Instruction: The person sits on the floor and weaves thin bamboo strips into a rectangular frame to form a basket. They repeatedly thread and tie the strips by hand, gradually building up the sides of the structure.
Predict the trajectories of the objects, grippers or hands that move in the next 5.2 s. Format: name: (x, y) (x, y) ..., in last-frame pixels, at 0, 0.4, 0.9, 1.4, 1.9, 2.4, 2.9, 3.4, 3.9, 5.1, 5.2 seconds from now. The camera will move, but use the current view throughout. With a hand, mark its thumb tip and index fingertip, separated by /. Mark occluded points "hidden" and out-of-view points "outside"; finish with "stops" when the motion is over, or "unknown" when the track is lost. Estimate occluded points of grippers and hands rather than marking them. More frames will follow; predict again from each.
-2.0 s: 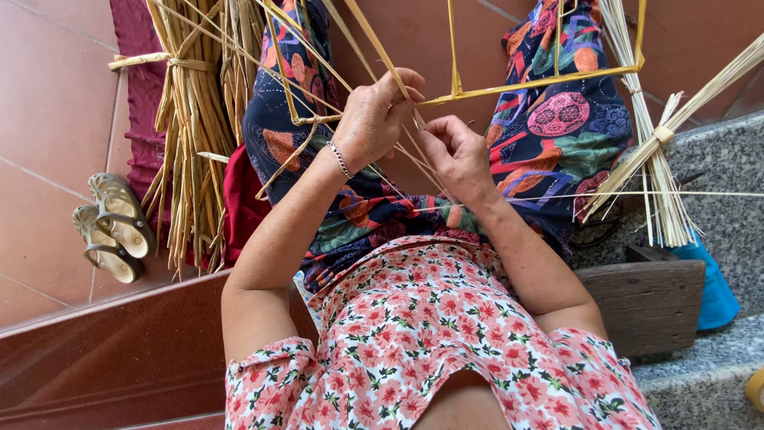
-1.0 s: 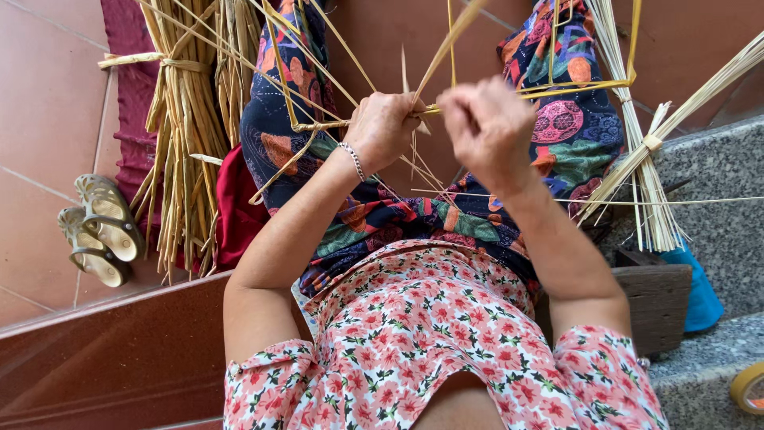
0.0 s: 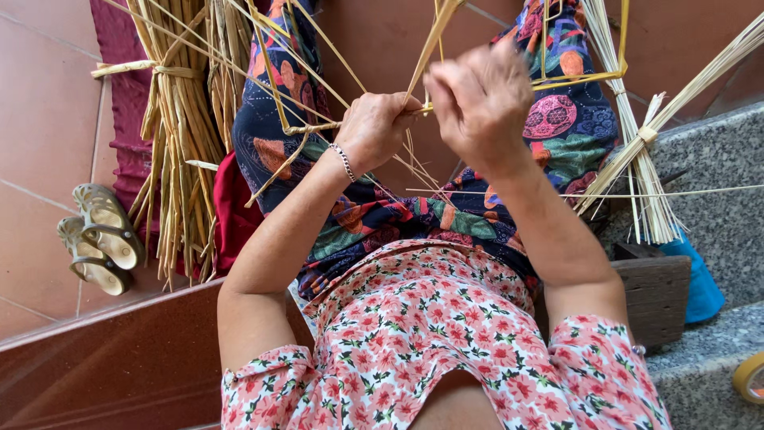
yellow rectangular wire basket frame: (439, 103) (450, 105) (444, 102) (451, 109) (456, 102) (468, 100) stops
flat tan dried fiber strand: (432, 42) (391, 49) (389, 45) (422, 55) (395, 59) (412, 29) stops
thin pale bamboo strip: (603, 196) (603, 196) (603, 196) (603, 196) (682, 193) (689, 185) (604, 130) (588, 116) hidden (436, 57) (435, 57)
left hand: (416, 116)/(420, 111) (415, 121)/(419, 88) (420, 114)/(423, 97) (416, 121)/(418, 126) (421, 102)/(422, 67) (441, 185)/(442, 176) (492, 180)/(499, 165) (463, 172)/(468, 166) (339, 64)/(328, 63) (417, 48)/(413, 43) (420, 51)/(415, 46)
right hand: (430, 79)/(440, 73) (432, 147)/(441, 146) (420, 64)/(432, 53) (423, 146)/(429, 128) (484, 194)/(493, 180) (475, 204)/(477, 202) (433, 238)/(434, 223) (620, 104)/(640, 52) outside (426, 129)/(433, 121) (430, 129)/(435, 122)

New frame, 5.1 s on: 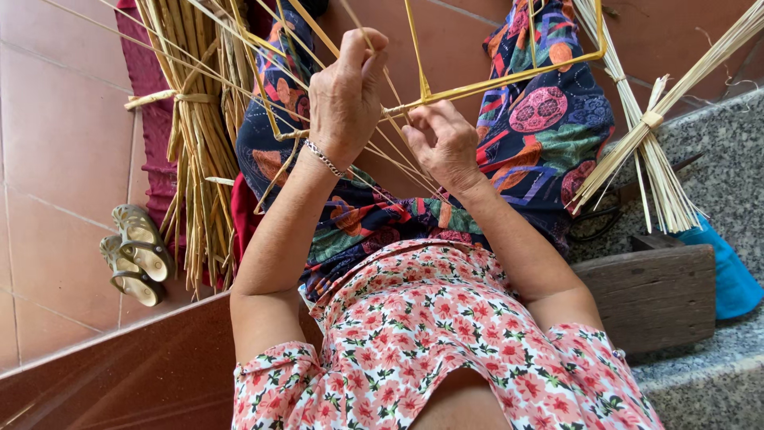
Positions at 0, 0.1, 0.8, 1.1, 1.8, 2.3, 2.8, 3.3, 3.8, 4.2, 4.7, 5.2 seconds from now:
flat tan dried fiber strand: (316, 30) (316, 30) (316, 30) (316, 30) (385, 28) (346, 44) (334, 38) (365, 1) (397, 14) (409, 73) outside (417, 100)
thin pale bamboo strip: (380, 60) (378, 60) (378, 73) (375, 76) (350, 60) (366, 53) (365, 45) (378, 51) (401, 42) (372, 22) (409, 5) (389, 28)
left hand: (380, 50)/(375, 46) (384, 52)/(378, 48) (396, 83)/(387, 74) (403, 99)/(404, 84) (400, 106)/(400, 104) (401, 99)/(404, 85) (400, 106)/(410, 63) (406, 98)/(405, 82) (405, 104)/(413, 103) (411, 106)/(402, 78) (412, 108)/(416, 94) (410, 112)/(416, 111)
right hand: (408, 128)/(414, 120) (411, 128)/(415, 121) (421, 51)/(427, 49) (396, 46)/(395, 39) (410, 130)/(419, 131) (406, 138)/(412, 131) (427, 128)/(434, 125) (404, 50)/(419, 35) (421, 119)/(430, 105) (440, 95)/(448, 92) (416, 27)/(423, 6) (424, 128)/(433, 117)

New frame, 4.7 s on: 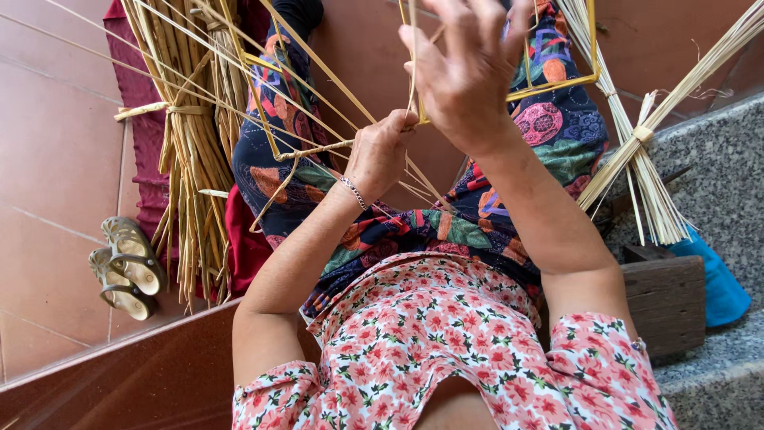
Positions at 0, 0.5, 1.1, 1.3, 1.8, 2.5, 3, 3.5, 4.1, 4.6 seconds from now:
flat tan dried fiber strand: (413, 54) (416, 139) (388, 41) (537, 74) (349, 65) (305, 66) (458, 87) (429, 129) (441, 122) (437, 118)
thin pale bamboo strip: (406, 48) (387, 68) (398, 71) (399, 89) (363, 82) (354, 83) stops
left hand: (408, 132)/(412, 119) (407, 136)/(412, 135) (416, 131)/(410, 113) (413, 129)/(407, 120) (403, 126)/(396, 109) (396, 129)/(378, 100) (409, 136)/(423, 113) (421, 135)/(419, 106) (421, 134)/(428, 119) (427, 135)/(423, 111)
right hand: (412, 62)/(418, 45) (420, 152)/(429, 142) (407, 85)/(419, 81) (399, 81)/(413, 57) (415, 149)/(424, 139) (438, 92)/(461, 92) (454, 98)/(469, 97) (440, 138)/(448, 133) (451, 117)/(464, 116) (445, 102)/(458, 100)

